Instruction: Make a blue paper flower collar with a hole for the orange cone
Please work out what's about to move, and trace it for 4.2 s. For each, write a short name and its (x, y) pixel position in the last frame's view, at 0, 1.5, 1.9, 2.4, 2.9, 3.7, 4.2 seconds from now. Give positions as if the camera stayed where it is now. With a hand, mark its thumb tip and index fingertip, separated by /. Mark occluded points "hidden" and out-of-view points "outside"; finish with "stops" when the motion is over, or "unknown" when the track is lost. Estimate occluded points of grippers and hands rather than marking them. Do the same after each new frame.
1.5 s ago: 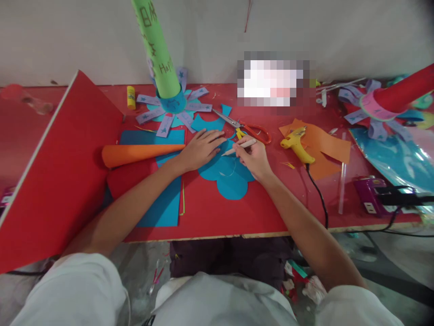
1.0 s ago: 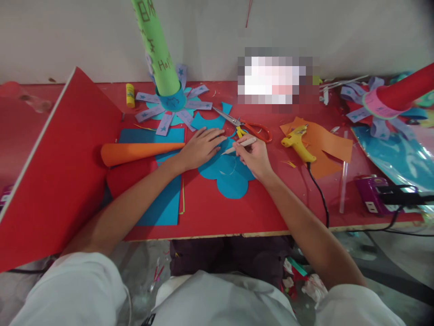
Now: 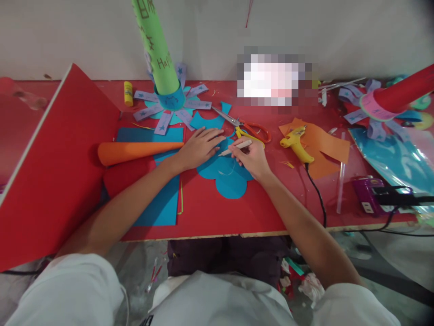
blue paper flower cutout: (226, 168) (230, 166) (234, 165) (231, 164) (233, 168) (232, 170) (229, 176)
beige pen: (236, 148) (273, 132) (276, 131) (277, 131) (273, 131) stops
left hand: (218, 147)/(225, 139) (215, 181)/(239, 156) (229, 185)/(241, 159) (220, 152)/(225, 138) (224, 162)/(235, 146) (222, 163)/(239, 149) (224, 163)/(242, 155)
right hand: (228, 145)/(233, 150) (272, 121)/(269, 133) (277, 120)/(271, 131) (277, 119)/(273, 131) (271, 122)/(270, 132) (265, 124)/(262, 135) (271, 122)/(269, 134)

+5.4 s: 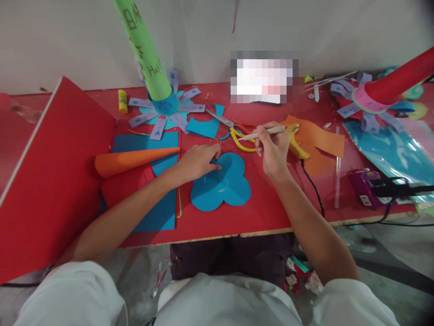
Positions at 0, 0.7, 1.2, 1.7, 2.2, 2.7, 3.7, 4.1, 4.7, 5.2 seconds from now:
blue paper flower cutout: (220, 181) (220, 169) (218, 169) (217, 169) (217, 169) (217, 169) (217, 169) (222, 166) (225, 176) (223, 175)
beige pen: (262, 133) (248, 145) (227, 155) (239, 149) (233, 151) (236, 151) (234, 149) (254, 138) (264, 135) (270, 132)
left hand: (219, 166)/(217, 159) (216, 154)/(218, 149) (215, 152)/(216, 144) (217, 152)/(219, 145) (216, 156)/(221, 149) (214, 154)/(218, 153) (214, 153)/(220, 151) (211, 148)/(212, 153) (219, 177)/(230, 161) (220, 161)/(221, 146)
right hand: (259, 125)/(258, 135) (244, 142)/(239, 147) (224, 150)/(216, 159) (233, 148)/(228, 152) (225, 153)/(228, 155) (227, 150)/(230, 155) (227, 148)/(231, 152) (248, 132)/(243, 139) (263, 125)/(257, 134) (271, 121)/(263, 133)

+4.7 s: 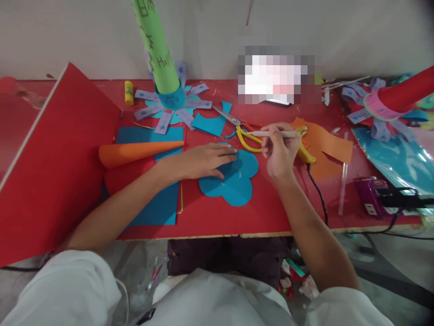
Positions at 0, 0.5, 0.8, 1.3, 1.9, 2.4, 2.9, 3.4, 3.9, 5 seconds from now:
blue paper flower cutout: (228, 174) (227, 173) (228, 176) (235, 183) (236, 183) (221, 177) (220, 164) stops
beige pen: (271, 134) (278, 132) (275, 132) (272, 134) (271, 134) (271, 135) (238, 155) (238, 153) (229, 157) (229, 158)
left hand: (222, 174)/(234, 160) (224, 159)/(226, 144) (220, 159)/(219, 145) (225, 165)/(224, 152) (234, 173)/(229, 156) (223, 151)/(227, 151) (215, 141)/(218, 139) (217, 155)/(222, 144) (211, 160)/(220, 150) (215, 159)/(221, 148)
right hand: (272, 123)/(264, 133) (281, 120)/(270, 132) (275, 120)/(268, 132) (271, 123)/(265, 133) (267, 124)/(262, 134) (266, 127)/(259, 136) (228, 154)/(225, 158) (228, 153)/(227, 157) (221, 157)/(226, 159) (221, 159)/(224, 160)

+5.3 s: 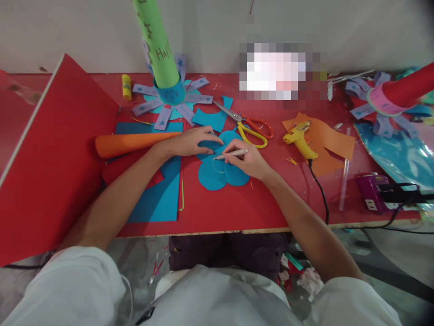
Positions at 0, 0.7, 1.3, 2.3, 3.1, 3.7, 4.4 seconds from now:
beige pen: (231, 154) (234, 150) (243, 147) (250, 151) (237, 150) (243, 146) (248, 146)
right hand: (223, 155)/(226, 157) (227, 149)/(230, 151) (233, 145)/(239, 149) (245, 151)/(246, 154) (227, 147)/(230, 151) (235, 142)/(240, 147) (239, 145)/(242, 149)

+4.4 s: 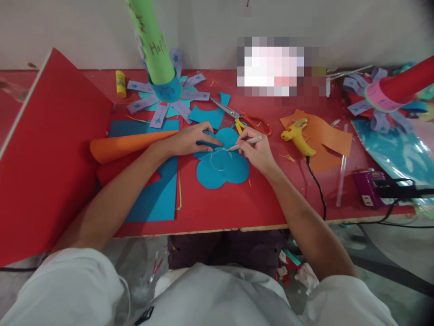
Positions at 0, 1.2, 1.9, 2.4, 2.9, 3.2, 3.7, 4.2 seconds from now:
blue paper flower cutout: (221, 158) (221, 158) (223, 145) (237, 126) (241, 114) (227, 115) (232, 103) (248, 106)
beige pen: (245, 143) (247, 144) (260, 142) (273, 135) (275, 131) (273, 131) (270, 132) (285, 131)
left hand: (211, 150)/(219, 146) (212, 150)/(219, 145) (219, 127)/(221, 102) (228, 129)/(221, 90) (224, 127)/(222, 106) (218, 117)/(210, 115) (221, 124)/(210, 127) unknown
right hand: (237, 142)/(239, 146) (238, 142)/(241, 146) (241, 132)/(248, 141) (258, 122)/(255, 130) (263, 118)/(260, 129) (274, 119)/(262, 127) (258, 125)/(257, 117) (263, 121)/(267, 112)

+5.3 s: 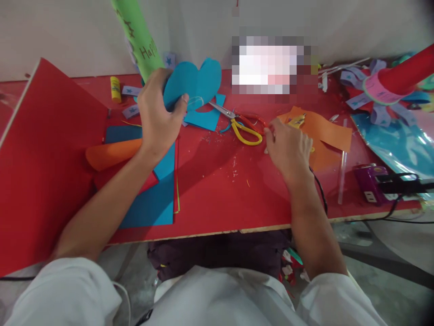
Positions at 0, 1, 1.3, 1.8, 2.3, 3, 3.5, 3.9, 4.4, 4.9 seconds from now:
blue paper flower cutout: (194, 88) (176, 57) (157, 30) (161, 41) (165, 40) (188, 47) (183, 45) (190, 52) (188, 51) (186, 50)
red and yellow handled scissors: (233, 118) (232, 105) (235, 124) (220, 129) (218, 129) (227, 131) stops
left hand: (198, 101)/(179, 81) (172, 81)/(162, 63) (156, 58)/(146, 56) (163, 57)/(156, 61) (162, 60)/(147, 60) (181, 68)/(159, 41) (174, 65)/(149, 31) (172, 81)/(151, 38) (174, 77)/(150, 38) (169, 73)/(147, 39)
right hand: (260, 130)/(264, 132) (240, 124)/(241, 117) (219, 135)/(227, 147) (217, 147)/(215, 160) (220, 149)/(214, 158) (227, 153)/(214, 156) (224, 155)/(216, 157) (223, 154)/(218, 156) (222, 153)/(219, 157) (223, 151)/(223, 158)

